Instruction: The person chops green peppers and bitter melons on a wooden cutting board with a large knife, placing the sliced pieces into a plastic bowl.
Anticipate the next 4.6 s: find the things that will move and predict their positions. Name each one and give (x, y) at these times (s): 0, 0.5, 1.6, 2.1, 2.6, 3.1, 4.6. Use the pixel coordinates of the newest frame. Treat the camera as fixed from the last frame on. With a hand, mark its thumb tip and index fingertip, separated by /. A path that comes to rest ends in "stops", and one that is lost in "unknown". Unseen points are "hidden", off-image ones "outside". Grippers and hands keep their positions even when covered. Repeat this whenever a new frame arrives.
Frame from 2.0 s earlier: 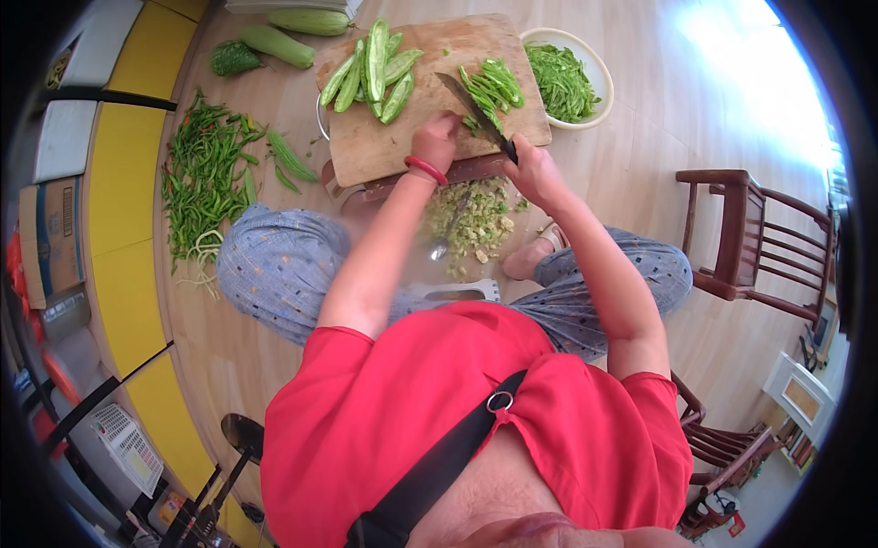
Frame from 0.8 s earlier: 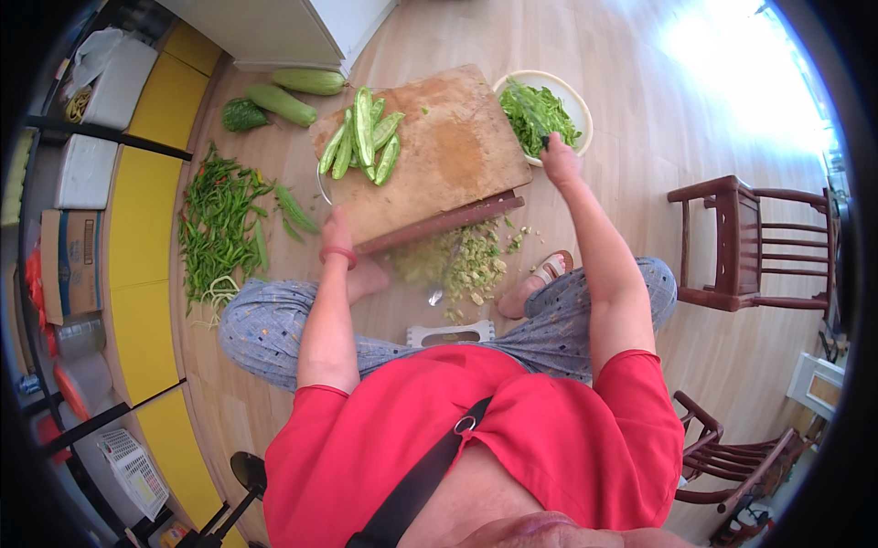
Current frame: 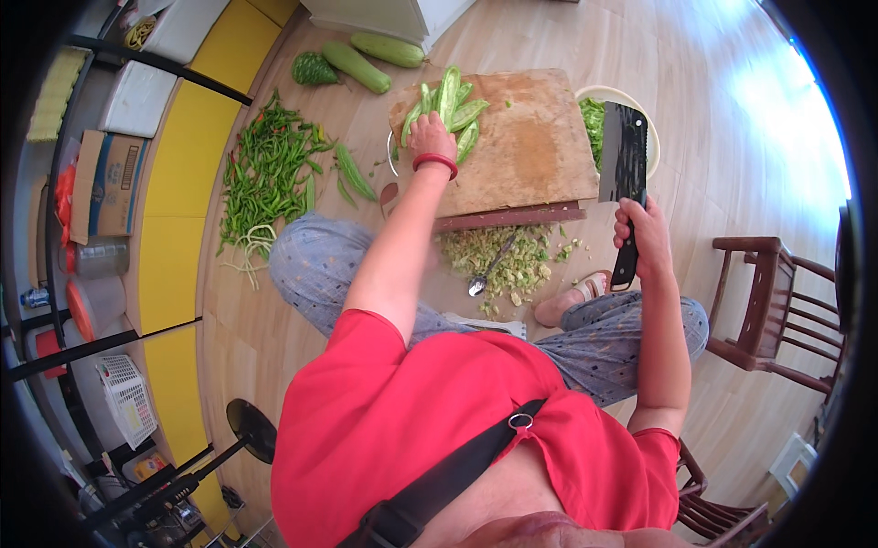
cleaver with black handle: (624, 164) (621, 164) (606, 170) (606, 169) (602, 167) (600, 169) (550, 175)
bitter melon half: (449, 96) (509, 127) (527, 162) stops
bitter melon half: hidden (443, 125) (497, 143) (553, 137) (553, 137) (553, 137) (537, 125)
bitter melon half: (466, 142) (466, 142) (466, 142) (466, 142) (461, 125) (494, 162) hidden
left hand: (453, 134)/(434, 115) (486, 147)/(485, 145) (485, 107)/(482, 87) (515, 110)/(515, 100) (458, 145)/(447, 129) (506, 127)/(506, 113) (525, 163)/(518, 141)
right hand: (623, 200)/(628, 204) (614, 202)/(618, 203) (601, 209)/(603, 208) (601, 208)/(601, 206) (595, 207)/(597, 206) (597, 209)/(597, 207) (550, 220)/(561, 217)

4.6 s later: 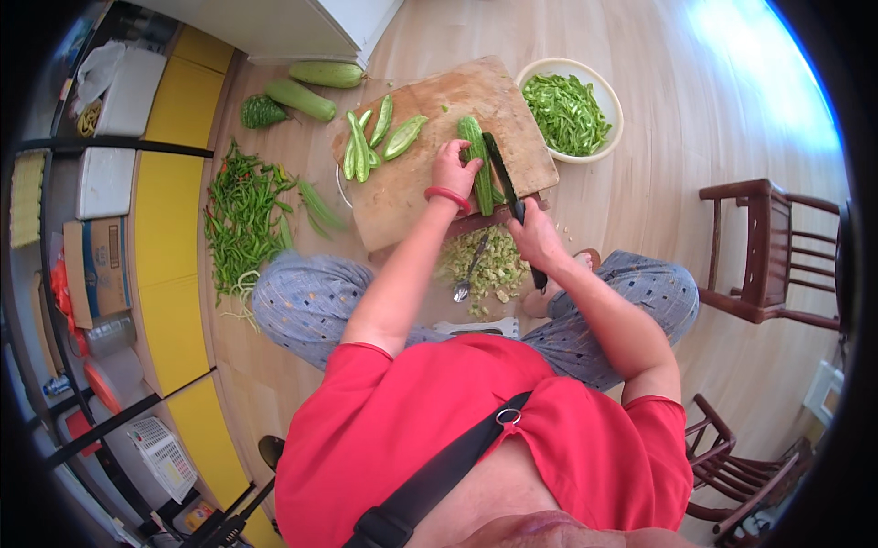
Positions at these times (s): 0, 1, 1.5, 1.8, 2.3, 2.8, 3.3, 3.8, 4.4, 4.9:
cleaver with black handle: (502, 173) (479, 141) (477, 143) (479, 145) (479, 150) (478, 147) (475, 147) (475, 149) (476, 155) (477, 157)
bitter melon half: (480, 167) (484, 181) (484, 182) (484, 185) (483, 188) (484, 188) (484, 190) stops
bitter melon half: (465, 134) (481, 190) (482, 190) (480, 190) (478, 190) (478, 189) (477, 191) stops
left hand: (477, 164)/(465, 144) (485, 168)/(480, 144) (484, 167)/(477, 144) (485, 166)/(478, 144) (484, 165)/(477, 142) (482, 164)/(476, 141) (484, 165)/(478, 143) (484, 167)/(477, 142) (481, 168)/(478, 151) (484, 171)/(481, 156)
right hand: (511, 220)/(523, 213) (512, 186)/(520, 183) (514, 185)/(521, 182) (519, 191)/(525, 185) (520, 194)/(527, 187) (518, 191)/(525, 185) (517, 191)/(523, 184) (515, 194)/(524, 185) (516, 203)/(524, 193) (519, 201)/(524, 194)

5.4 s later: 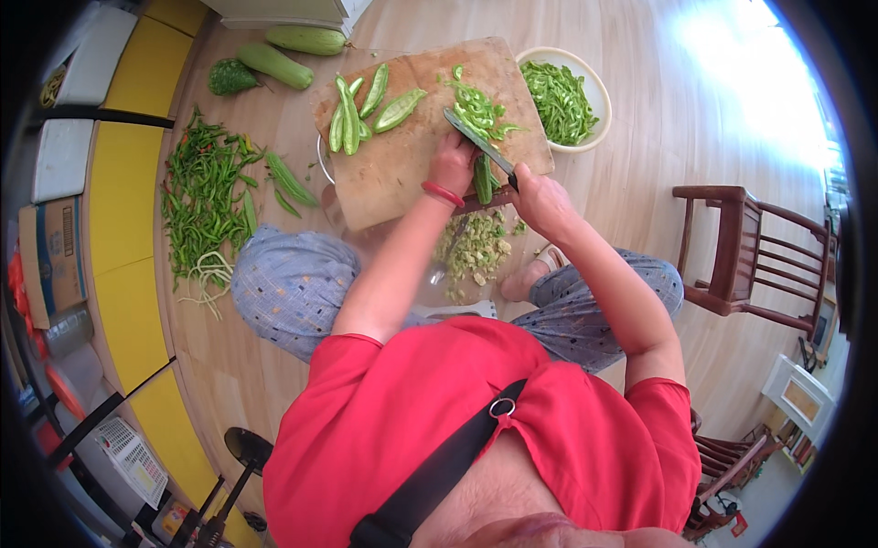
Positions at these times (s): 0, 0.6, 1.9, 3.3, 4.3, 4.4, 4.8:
cleaver with black handle: (477, 138) (475, 144) (475, 137) (476, 155) (476, 150) (472, 148) (477, 160)
left hand: (480, 151)/(479, 139) (477, 152)/(476, 142) (477, 157)/(476, 151) (472, 157)/(475, 149) (483, 169)/(480, 159) stops

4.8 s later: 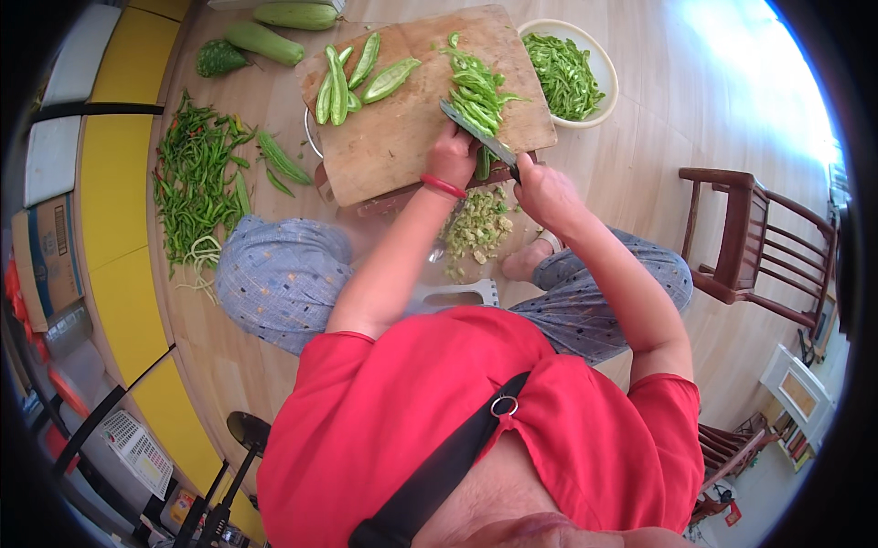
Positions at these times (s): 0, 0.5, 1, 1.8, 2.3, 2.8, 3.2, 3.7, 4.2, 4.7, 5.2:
cleaver with black handle: (477, 133) (495, 105) (481, 121) (483, 116) (483, 117) (479, 118) (485, 108) (479, 114) (477, 113) (477, 118) (480, 120)
bitter melon half: (483, 162) (486, 141) (488, 151) (485, 145) (486, 148) (491, 147) stops
left hand: (481, 138)/(479, 128) (482, 126)/(481, 118) (479, 131)/(484, 126) (476, 132)/(478, 126) (476, 134)/(479, 132) (487, 152)/(484, 138) stops
right hand: (521, 181)/(528, 170) (517, 152)/(523, 148) (513, 171)/(523, 162) (514, 168)/(524, 156) (514, 168)/(524, 158) (508, 164)/(519, 155) (510, 155)/(519, 147) (512, 163)/(521, 152) (507, 161)/(520, 150) (509, 168)/(521, 157) (513, 172)/(524, 161)

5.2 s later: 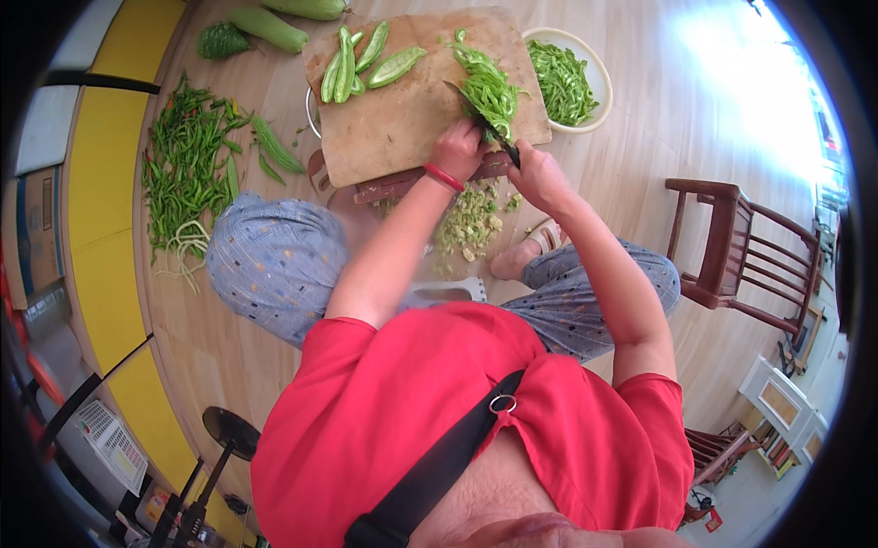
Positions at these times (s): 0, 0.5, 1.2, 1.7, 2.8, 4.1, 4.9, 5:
cleaver with black handle: (480, 118) (485, 127) (476, 122) (476, 122) (467, 122) (483, 131) (493, 169) (471, 185)
left hand: (488, 145)/(482, 137) (487, 145)/(482, 138) (479, 143)/(478, 142) (471, 145)/(474, 145) (467, 145)/(470, 144) (393, 135)/(376, 121) (455, 86)/(453, 80) (454, 75)/(453, 66)
right hand: (510, 169)/(521, 160) (510, 176)/(521, 165) (501, 167)/(512, 158) (500, 170)/(513, 160) (490, 168)/(503, 161) (517, 181)/(530, 167) (518, 219)/(534, 197) (500, 225)/(514, 203)

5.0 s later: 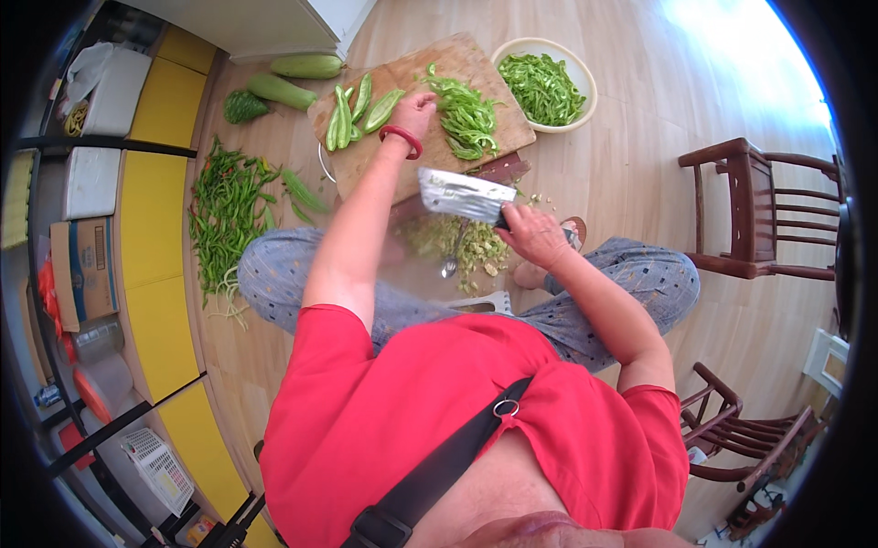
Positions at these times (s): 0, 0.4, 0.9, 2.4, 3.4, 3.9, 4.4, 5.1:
cleaver with black handle: (466, 197) (459, 167) (524, 93) (549, 120) (548, 104) (545, 107) (541, 119) (535, 122)
pile of bitter melon slices: (464, 116) (468, 117) (534, 75) hidden hidden hidden hidden hidden
pair of bitter melon strips: (339, 121) (339, 121) (339, 121) (339, 121) (431, 133) (476, 131) (470, 120) (458, 134)
left hand: (434, 103)/(434, 96) (445, 80)/(431, 69) (513, 39)/(510, 43) (337, 159)/(341, 168) (415, 138)/(421, 141) (466, 100)/(456, 87) (492, 120)/(476, 109) (472, 142)/(451, 114)
right hand: (501, 230)/(510, 206) (484, 204)/(493, 181) (539, 121)/(553, 121) (540, 146)/(550, 151) (547, 137)/(546, 138) (547, 147)/(546, 150) (545, 157)/(545, 160) (541, 164)/(541, 165)

